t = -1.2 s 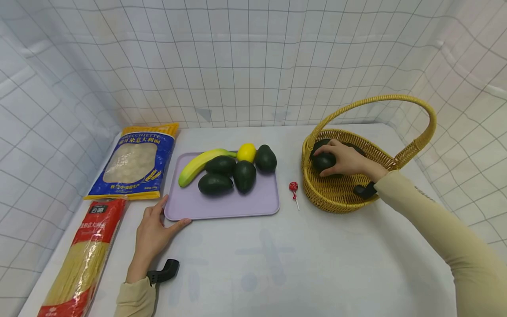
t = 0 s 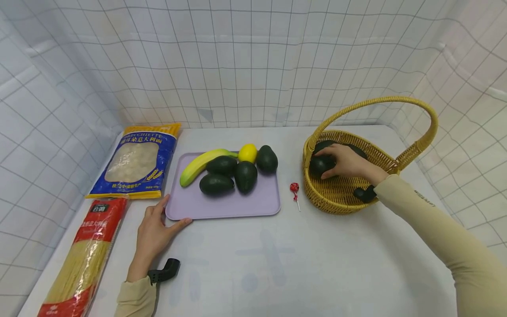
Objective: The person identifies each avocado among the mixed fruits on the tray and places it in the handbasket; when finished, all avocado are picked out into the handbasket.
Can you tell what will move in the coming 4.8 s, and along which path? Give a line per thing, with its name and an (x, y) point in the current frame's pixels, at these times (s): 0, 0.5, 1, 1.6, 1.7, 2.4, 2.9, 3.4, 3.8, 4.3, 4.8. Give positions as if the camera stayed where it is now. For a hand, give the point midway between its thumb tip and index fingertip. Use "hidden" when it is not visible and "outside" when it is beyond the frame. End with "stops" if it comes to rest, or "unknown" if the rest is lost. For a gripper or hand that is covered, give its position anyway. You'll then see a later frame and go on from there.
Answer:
right hand: (311, 167) (310, 162) (310, 162) (316, 161) (317, 162) (322, 167) (326, 172) (305, 179) (271, 187) (232, 188) (210, 185)

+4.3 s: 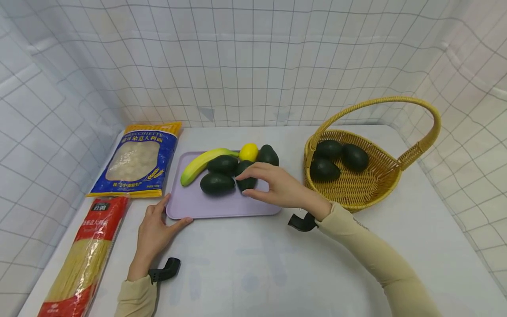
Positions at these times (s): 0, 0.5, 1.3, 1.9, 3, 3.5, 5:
dark green avocado: (217, 183) (217, 183) (216, 184) (212, 189) (217, 201) (217, 200) (287, 145)
right hand: (234, 188) (211, 184) (199, 185) (198, 192) (204, 205) (203, 203) (279, 144)

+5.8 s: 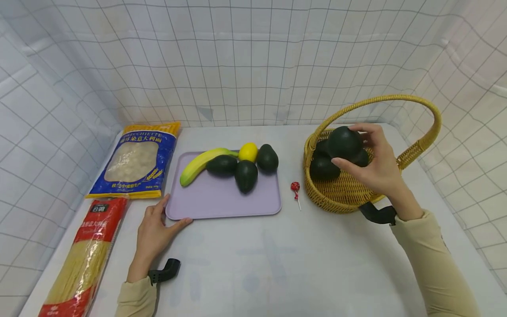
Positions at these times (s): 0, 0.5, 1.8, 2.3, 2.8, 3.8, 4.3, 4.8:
dark green avocado: (345, 144) (354, 149) (351, 163) (350, 165) (352, 169) (352, 172) stops
right hand: (336, 147) (343, 150) (336, 165) (336, 166) (338, 166) stops

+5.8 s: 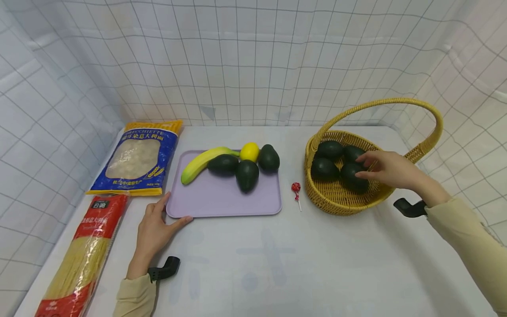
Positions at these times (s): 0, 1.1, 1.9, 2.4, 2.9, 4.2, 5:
dark green avocado: (247, 175) (247, 175) (247, 175) (247, 175) (247, 176) (246, 189) (250, 193)
right hand: (348, 169) (295, 183) (248, 171) (241, 171) (237, 170) (231, 185) (235, 191)

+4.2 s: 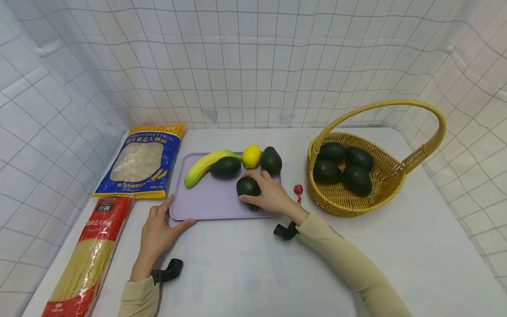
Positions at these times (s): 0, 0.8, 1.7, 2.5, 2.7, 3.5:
dark green avocado: (249, 191) (253, 195) (277, 180) (320, 174) (331, 173) (340, 173)
right hand: (234, 187) (237, 192) (268, 176) (312, 168) (322, 167) (327, 168)

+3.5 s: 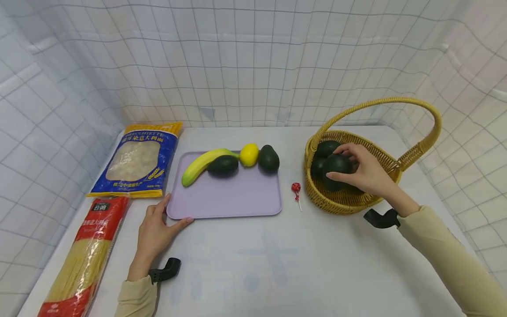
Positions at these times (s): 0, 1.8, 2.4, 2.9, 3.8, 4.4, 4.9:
dark green avocado: (337, 171) (329, 182) stops
right hand: (324, 166) (316, 177) (317, 177) (318, 176) (326, 172) (330, 173) (317, 175)

